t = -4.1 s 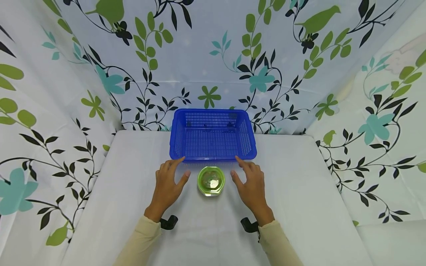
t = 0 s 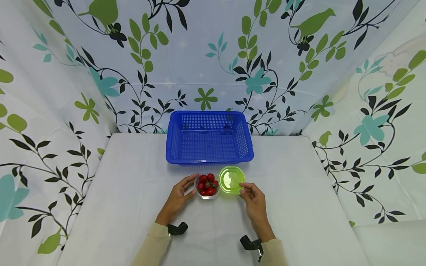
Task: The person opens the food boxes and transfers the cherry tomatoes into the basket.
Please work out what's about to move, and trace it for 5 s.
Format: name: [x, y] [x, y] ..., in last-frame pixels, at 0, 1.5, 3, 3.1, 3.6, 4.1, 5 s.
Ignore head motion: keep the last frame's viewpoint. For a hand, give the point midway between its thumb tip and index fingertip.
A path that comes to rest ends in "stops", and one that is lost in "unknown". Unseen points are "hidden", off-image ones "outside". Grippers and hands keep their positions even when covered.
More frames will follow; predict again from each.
right hand: [237, 187] [241, 191] [225, 185] [222, 184] [213, 183] stops

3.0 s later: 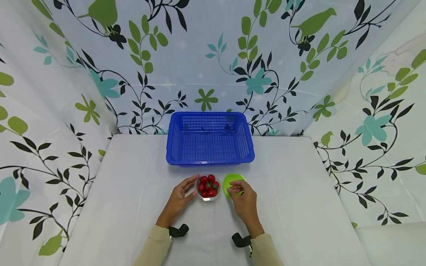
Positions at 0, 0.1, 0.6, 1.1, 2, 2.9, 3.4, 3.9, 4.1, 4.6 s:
red cherry tomato: [216, 185] [216, 185] [216, 185] [216, 185] [215, 185] [214, 185] [211, 179] [208, 174] [208, 172] [207, 162]
right hand: [226, 186] [222, 185] [214, 184] [212, 184] [213, 184] [212, 183] [210, 179] [209, 173] [209, 170] [209, 161]

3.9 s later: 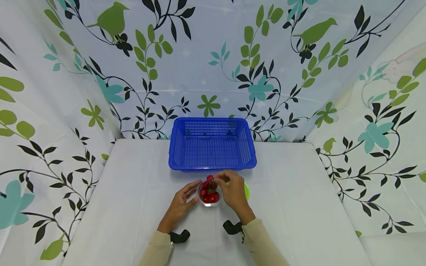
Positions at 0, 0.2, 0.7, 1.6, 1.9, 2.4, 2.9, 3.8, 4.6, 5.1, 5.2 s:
red cherry tomato: [210, 179] [210, 176] [209, 167] [209, 151] [209, 146] [206, 139] [205, 137] [204, 138] [204, 143] [206, 145] [207, 146]
right hand: [211, 178] [211, 175] [212, 165] [212, 148] [211, 143] [209, 138] [206, 136] [206, 137] [206, 141] [207, 143] [208, 143]

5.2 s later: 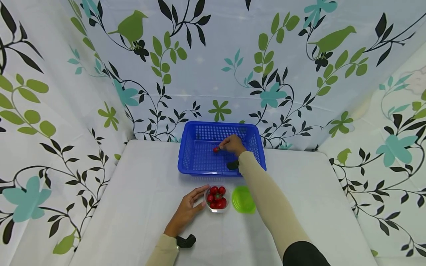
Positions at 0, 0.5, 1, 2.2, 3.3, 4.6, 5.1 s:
right hand: [218, 148] [218, 151] [218, 152] [214, 141] [218, 162] [218, 190] [218, 193]

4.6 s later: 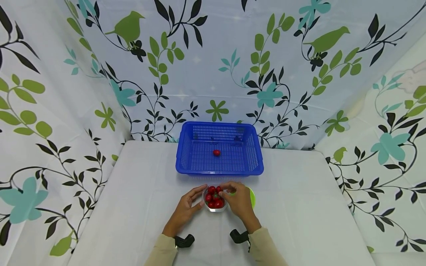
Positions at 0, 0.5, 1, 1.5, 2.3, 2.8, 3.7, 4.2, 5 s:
dark cherry tomato with green stem: [216, 197] [216, 197] [216, 197] [216, 197] [213, 197] [213, 197] [214, 196] [214, 193] [216, 178]
right hand: [216, 190] [216, 193] [215, 194] [212, 194] [210, 193] [212, 195] [214, 193] [214, 189] [215, 175]

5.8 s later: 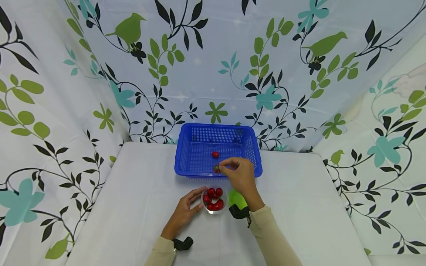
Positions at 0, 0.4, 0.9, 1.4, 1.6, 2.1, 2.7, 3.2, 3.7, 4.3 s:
dark cherry tomato with green stem: [217, 169] [218, 165] [217, 160] [217, 156] [217, 153] [217, 150] [217, 149] [217, 149] [220, 150] [221, 152]
right hand: [217, 165] [217, 161] [217, 155] [216, 150] [216, 148] [216, 145] [216, 144] [217, 144] [218, 145] [220, 149]

